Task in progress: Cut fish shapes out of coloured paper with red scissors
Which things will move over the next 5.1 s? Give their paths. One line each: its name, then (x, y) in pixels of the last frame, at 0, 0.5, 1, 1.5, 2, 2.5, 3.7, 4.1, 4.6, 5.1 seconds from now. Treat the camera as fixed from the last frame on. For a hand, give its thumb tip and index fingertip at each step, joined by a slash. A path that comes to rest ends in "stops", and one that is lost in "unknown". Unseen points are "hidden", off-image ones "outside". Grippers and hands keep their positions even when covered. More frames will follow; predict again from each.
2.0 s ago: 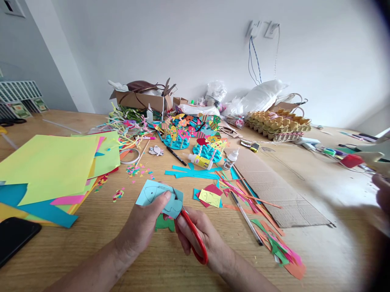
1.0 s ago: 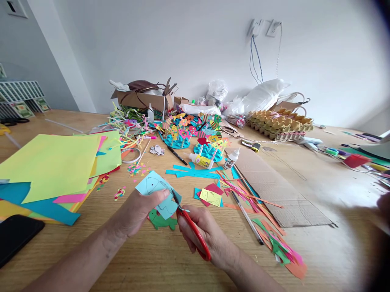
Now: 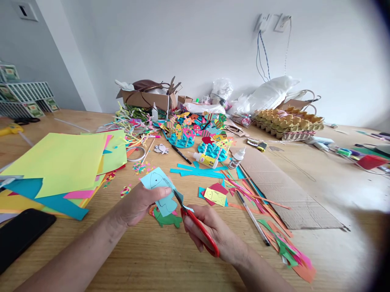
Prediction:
light blue paper with fish outline: (160, 190) (159, 191) (157, 192) (160, 189) (166, 190) (167, 192) stops
left hand: (174, 190)/(168, 190) (172, 192)/(166, 190) (170, 192)/(164, 194) (171, 187)/(160, 193) (176, 187)/(165, 200) stops

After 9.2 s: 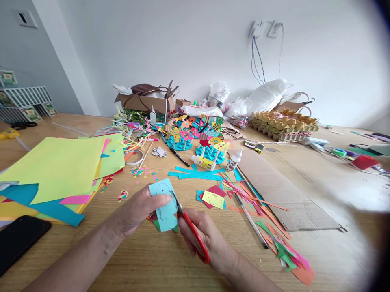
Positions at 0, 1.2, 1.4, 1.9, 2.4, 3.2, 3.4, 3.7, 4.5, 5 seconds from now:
light blue paper with fish outline: (164, 204) (163, 206) (162, 207) (160, 208) (157, 210) (155, 211) (154, 211) (154, 211) (167, 207) (169, 209)
left hand: (175, 198)/(167, 205) (173, 198)/(169, 205) (171, 198)/(170, 205) (172, 200)/(169, 207) (171, 202)/(164, 210) (169, 203)/(163, 212) (168, 203)/(161, 210) (169, 202)/(162, 210) (175, 193)/(173, 204) (176, 195)/(170, 206)
right hand: (177, 216)/(186, 237) (177, 217)/(187, 236) (176, 217)/(185, 235) (177, 222)/(187, 240) (178, 224)/(187, 243) (177, 224)/(187, 245) (177, 224)/(188, 245) (173, 229)/(187, 243) (179, 216)/(184, 237) (178, 214)/(183, 235)

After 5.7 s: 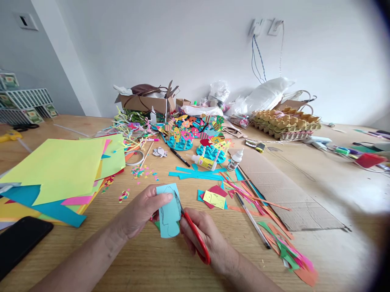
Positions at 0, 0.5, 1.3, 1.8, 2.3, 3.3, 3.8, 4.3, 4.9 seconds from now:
red-handled scissors: (191, 226) (192, 227) (192, 227) (187, 231) (185, 232) stops
light blue paper with fish outline: (169, 210) (170, 212) (169, 211) (163, 216) (159, 220) (158, 222) (158, 222) (159, 225) (159, 225)
left hand: (175, 196)/(173, 207) (176, 197)/(172, 208) (175, 195)/(171, 207) (170, 197)/(161, 212) (169, 201)/(166, 216) (168, 202)/(164, 214) (168, 200)/(164, 213) (169, 202)/(166, 213) (171, 204)/(166, 216)
right hand: (177, 215)/(187, 236) (178, 214)/(185, 237) (178, 215)/(186, 236) (173, 221)/(186, 241) (171, 225)/(184, 246) (170, 227)/(182, 242) (170, 228)/(184, 240) (169, 228)/(184, 241) (169, 224)/(180, 242)

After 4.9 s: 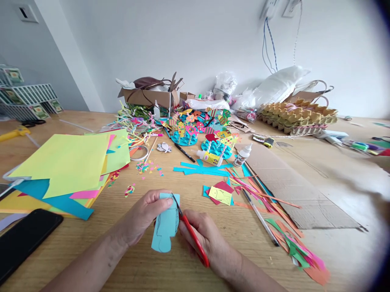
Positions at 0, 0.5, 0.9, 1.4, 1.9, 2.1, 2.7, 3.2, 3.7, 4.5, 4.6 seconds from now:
red-handled scissors: (190, 230) (211, 246) (225, 235) (205, 197) (211, 186) (210, 186) (193, 221) (191, 226) stops
light blue paper with fish outline: (166, 221) (187, 225) (188, 224) (179, 230) (178, 188) (178, 188) (154, 183) stops
left hand: (177, 200)/(172, 212) (199, 208)/(194, 218) (204, 208)/(194, 217) (197, 211)/(193, 219) (192, 198)/(188, 209) (188, 198)/(184, 208) (168, 185)/(165, 200) stops
right hand: (176, 220)/(186, 238) (197, 224)/(199, 250) (212, 218)/(217, 246) (197, 213)/(200, 204) (195, 191)/(202, 188) (194, 194)/(201, 190) (181, 212)/(190, 229) (177, 220)/(187, 234) (178, 215)/(189, 235) (178, 217)/(192, 235) (179, 217)/(192, 234)

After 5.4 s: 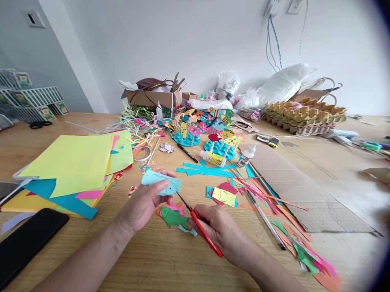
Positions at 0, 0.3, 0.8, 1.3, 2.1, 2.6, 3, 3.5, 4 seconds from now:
red-handled scissors: (199, 223) (200, 223) (202, 221) (203, 221) (204, 223) (203, 223) (202, 225) (202, 225) (207, 231)
light blue paper with fish outline: (161, 182) (160, 193) (166, 212) (175, 215) (175, 216) (178, 216) (176, 217) (175, 217) (178, 221)
left hand: (168, 179)/(171, 178) (164, 180)/(168, 174) (176, 194)/(172, 201) (180, 192)/(176, 200) (180, 192)/(176, 201) (181, 193)/(176, 204) (181, 193)/(176, 204) (181, 194)/(176, 204) (185, 201)/(182, 207)
right hand: (187, 216)/(202, 231) (191, 215)/(202, 231) (189, 217)/(202, 233) (191, 213)/(194, 231) (191, 213)/(195, 233) (188, 215)/(194, 233) (186, 215)/(198, 233) (185, 216)/(199, 232) (189, 221)/(202, 240)

